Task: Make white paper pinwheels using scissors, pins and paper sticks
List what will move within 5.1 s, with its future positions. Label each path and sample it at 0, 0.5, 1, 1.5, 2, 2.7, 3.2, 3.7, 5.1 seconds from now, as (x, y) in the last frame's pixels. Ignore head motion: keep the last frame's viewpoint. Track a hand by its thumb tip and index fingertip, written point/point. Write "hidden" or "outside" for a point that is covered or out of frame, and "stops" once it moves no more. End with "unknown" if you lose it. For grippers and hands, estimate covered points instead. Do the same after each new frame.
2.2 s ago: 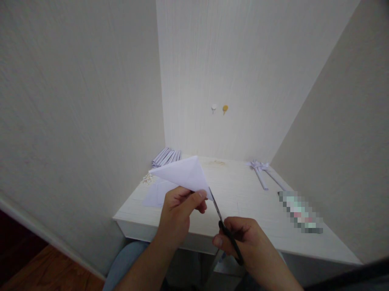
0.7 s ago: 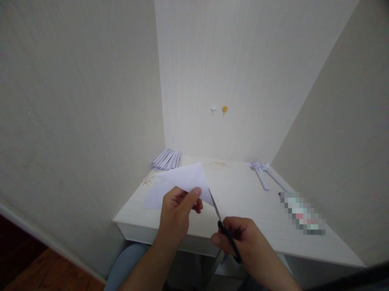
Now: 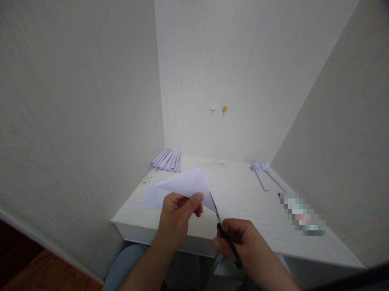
folded white paper: (189, 184) (191, 184) (193, 187) (193, 187) (196, 188) (204, 185) (213, 196) (215, 202) (215, 198)
black-handled scissors: (221, 228) (220, 224) (219, 221) (216, 216) (216, 211) (236, 183) (231, 188) (241, 192) (250, 201)
left hand: (203, 193)/(201, 206) (204, 193)/(202, 208) (206, 196)/(203, 210) (206, 196)/(204, 206) (208, 196)/(205, 204) (212, 195)/(208, 200) (207, 185)/(203, 197) (208, 184)/(204, 197) (215, 191)/(215, 197)
right hand: (206, 242)/(224, 247) (206, 237)/(227, 246) (206, 232)/(223, 244) (202, 219)/(215, 233) (204, 213)/(211, 223) (222, 188)/(224, 190) (216, 198)/(219, 199) (222, 200)/(226, 205) (225, 208)/(230, 212)

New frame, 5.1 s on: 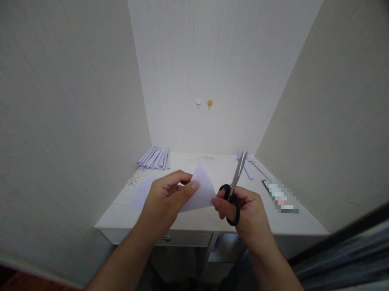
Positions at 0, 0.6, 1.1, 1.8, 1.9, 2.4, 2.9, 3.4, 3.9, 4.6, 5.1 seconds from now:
folded white paper: (200, 190) (199, 189) (199, 187) (198, 189) (198, 189) (197, 190) (199, 193) (203, 200) (202, 203) stops
black-handled scissors: (233, 189) (229, 196) (219, 218) (218, 219) (218, 218) (218, 218) (217, 218) (218, 217) (218, 215) (215, 212) (212, 208)
left hand: (199, 184)/(200, 190) (205, 193)/(203, 203) (204, 195)/(200, 203) (204, 196)/(200, 205) (204, 197)/(200, 206) (202, 191)/(201, 203) (202, 194)/(202, 204) (208, 202)/(207, 213) (202, 190)/(198, 204) (203, 195)/(199, 205) (202, 195)/(198, 205)
right hand: (210, 199)/(215, 202) (211, 208)/(216, 212) (203, 236)/(208, 231) (203, 238)/(220, 242) (203, 236)/(219, 242) (201, 231)/(223, 243) (200, 233)/(221, 243) (199, 229)/(211, 234) (199, 224)/(217, 232) (199, 219)/(213, 231) (198, 211)/(206, 225)

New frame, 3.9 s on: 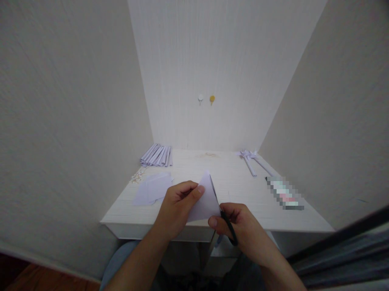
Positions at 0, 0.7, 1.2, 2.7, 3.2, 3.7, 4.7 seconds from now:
folded white paper: (206, 200) (204, 203) (203, 202) (190, 180) (195, 160) (200, 159) (202, 168)
black-handled scissors: (222, 212) (219, 209) (216, 205) (209, 178) (210, 173) stops
left hand: (206, 186)/(201, 201) (207, 192)/(202, 202) (205, 191)/(202, 201) (190, 180)/(188, 187) (196, 159)/(194, 165) (196, 160)/(194, 164) (197, 166)/(195, 166)
right hand: (203, 221)/(221, 229) (203, 216)/(217, 227) (202, 208)/(210, 221) (208, 182)/(210, 177) (201, 162)/(202, 164) (202, 165)/(204, 169) (209, 167)/(206, 164)

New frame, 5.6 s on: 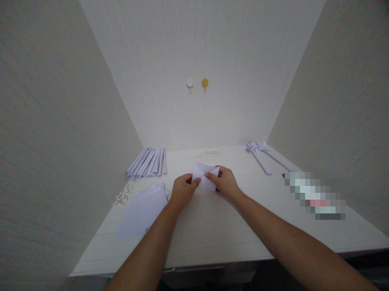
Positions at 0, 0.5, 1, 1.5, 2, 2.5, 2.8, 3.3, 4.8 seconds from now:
folded white paper: (205, 175) (200, 174) (195, 176) (199, 179) (204, 173) (204, 175) (203, 179) (201, 178) (196, 169)
left hand: (199, 179)/(196, 186) (200, 176)/(197, 183) (199, 174)/(198, 180) (202, 184)/(202, 185) (198, 173)/(196, 174) (199, 178)/(197, 175) (196, 180)/(197, 176) (194, 175)/(192, 174) (189, 169)/(185, 171)
right hand: (204, 174)/(208, 175) (202, 180)/(201, 173) (199, 181)/(196, 172) (202, 179)/(205, 174) (205, 173)/(211, 168) (204, 172)/(207, 171) (205, 168)/(210, 173) (208, 166)/(212, 173) (196, 187)/(203, 189)

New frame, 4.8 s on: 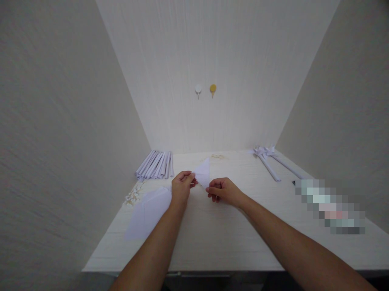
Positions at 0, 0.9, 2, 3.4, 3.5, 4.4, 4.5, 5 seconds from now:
folded white paper: (203, 173) (207, 178) (210, 170) (211, 179) (211, 180) (213, 189) (213, 189) (213, 198)
left hand: (196, 172)/(192, 175) (204, 179)/(200, 180) (207, 184)/(202, 176) (207, 183)/(207, 178) (206, 182)/(207, 177) (205, 184)/(206, 181) (204, 184)/(206, 181) (204, 191)/(211, 188)
right hand: (203, 191)/(210, 193) (208, 180)/(212, 185) (211, 175)/(213, 180) (209, 182)/(211, 184) (210, 182)/(212, 184) (213, 175)/(212, 185) (213, 180)/(212, 189) (212, 191)/(217, 196)

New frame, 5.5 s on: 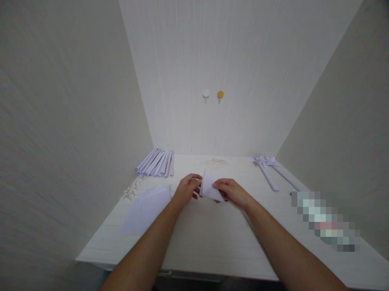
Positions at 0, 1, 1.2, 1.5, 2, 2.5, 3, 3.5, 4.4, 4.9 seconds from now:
folded white paper: (210, 188) (207, 184) (207, 182) (210, 176) (211, 183) (208, 191) (211, 182) (215, 186) (209, 186) (208, 196)
left hand: (202, 182)/(202, 179) (203, 183)/(200, 181) (202, 180)/(199, 178) (201, 180)/(201, 178) (204, 187)/(202, 187) (203, 187)/(202, 181) (206, 184)/(204, 180) (208, 187)/(210, 180) (197, 181)/(199, 179) (200, 188)/(205, 186)
right hand: (211, 186)/(213, 190) (211, 186)/(215, 188) (211, 186)/(214, 187) (213, 180)/(215, 182) (220, 173)/(218, 175) (210, 192)/(209, 188) (211, 185)/(211, 186) (211, 184)/(211, 184) (221, 174)/(215, 180) (209, 197)/(208, 199)

